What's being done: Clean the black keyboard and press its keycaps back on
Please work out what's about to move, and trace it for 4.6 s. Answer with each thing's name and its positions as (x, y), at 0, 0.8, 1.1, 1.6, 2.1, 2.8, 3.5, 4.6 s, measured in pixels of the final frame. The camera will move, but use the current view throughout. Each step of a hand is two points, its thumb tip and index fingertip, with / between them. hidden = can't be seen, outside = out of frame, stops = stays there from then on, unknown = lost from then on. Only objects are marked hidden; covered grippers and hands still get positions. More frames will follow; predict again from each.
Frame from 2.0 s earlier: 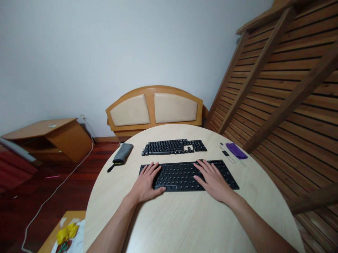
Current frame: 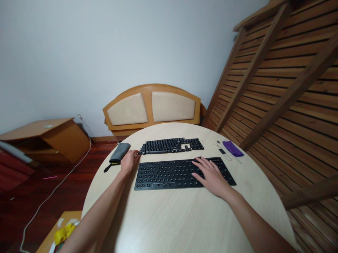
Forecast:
small black keycap: (139, 153) (134, 180) (135, 181) (136, 181) (135, 183) (137, 184) stops
left hand: (139, 155)/(139, 153) (133, 181)/(134, 179) (134, 183)/(135, 181) (133, 183)/(135, 182) (132, 185)/(134, 184) (134, 185)/(137, 184) (135, 185)/(139, 184) (137, 185)/(140, 184)

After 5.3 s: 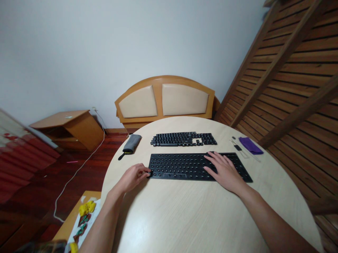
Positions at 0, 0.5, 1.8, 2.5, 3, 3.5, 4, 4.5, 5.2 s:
small black keycap: (155, 145) (155, 145) (155, 145) (154, 145) (152, 147) (152, 164) (155, 172) (155, 173) (156, 175)
left hand: (149, 173)/(151, 173) (150, 173)/(151, 173) (150, 171)/(150, 173) (154, 147)/(154, 144) (151, 149)/(150, 148) (150, 166)/(153, 163) (153, 172)/(156, 170) (154, 175)/(158, 173) (153, 176)/(159, 174)

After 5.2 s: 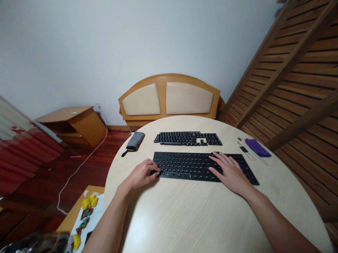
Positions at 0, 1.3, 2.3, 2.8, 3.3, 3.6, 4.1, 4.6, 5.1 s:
small black keycap: (162, 143) (162, 143) (161, 143) (157, 145) (162, 162) (163, 170) (164, 172) stops
left hand: (157, 174)/(162, 173) (159, 174)/(159, 173) (161, 145)/(161, 142) (159, 147)/(158, 146) (161, 163)/(162, 162) (164, 171)/(163, 171) (163, 173)/(163, 172) stops

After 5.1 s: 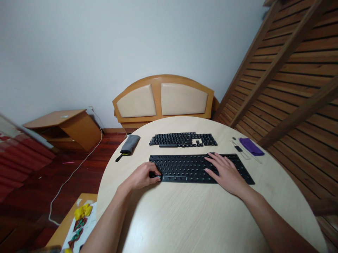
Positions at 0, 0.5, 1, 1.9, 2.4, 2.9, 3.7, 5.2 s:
long black spacebar keycap: (168, 146) (168, 146) (168, 146) (168, 146) (169, 145) (159, 149) (176, 173) (175, 176)
left hand: (160, 178)/(160, 177) (161, 179)/(160, 177) (160, 177)/(160, 177) (162, 166)/(162, 167) (166, 148)/(167, 144) (155, 151)/(156, 151) (170, 174)/(171, 173) (167, 177)/(168, 178)

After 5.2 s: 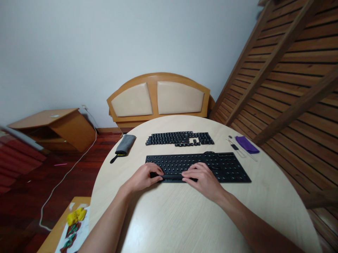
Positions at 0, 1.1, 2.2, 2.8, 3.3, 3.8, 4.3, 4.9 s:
left hand: (164, 178)/(165, 179) (165, 180)/(163, 180) (164, 181)/(166, 179) (164, 181)/(165, 178) (163, 181)/(165, 178) (163, 181)/(165, 179) (170, 181)/(168, 178) (170, 181)/(170, 177)
right hand: (183, 179)/(181, 177) (182, 180)/(181, 179) (182, 180)/(181, 180) (182, 180)/(181, 180) (183, 180)/(182, 181) (183, 180)/(182, 181) (182, 179)/(181, 181) (183, 171)/(181, 173)

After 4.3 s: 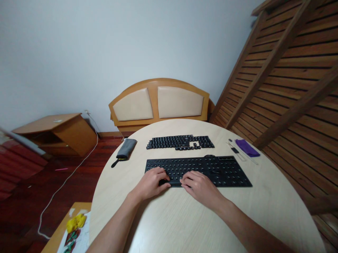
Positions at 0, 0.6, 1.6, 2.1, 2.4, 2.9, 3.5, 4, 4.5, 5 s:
small black keycap: (177, 149) (177, 149) (174, 151) (184, 177) (184, 179) (183, 181) stops
left hand: (170, 185)/(169, 183) (170, 185)/(170, 181) (166, 184)/(165, 182) (177, 186)/(178, 179) (178, 186)/(178, 180) (179, 188)/(178, 179) (182, 186)/(179, 178) (182, 185)/(183, 182) stops
right hand: (183, 184)/(181, 185) (184, 175)/(181, 177) (176, 153)/(175, 151) (186, 179)/(183, 176) (185, 181)/(182, 178) (185, 183)/(181, 179) (185, 183)/(182, 182) (185, 184)/(183, 183) (184, 184)/(183, 183) (185, 181)/(183, 180)

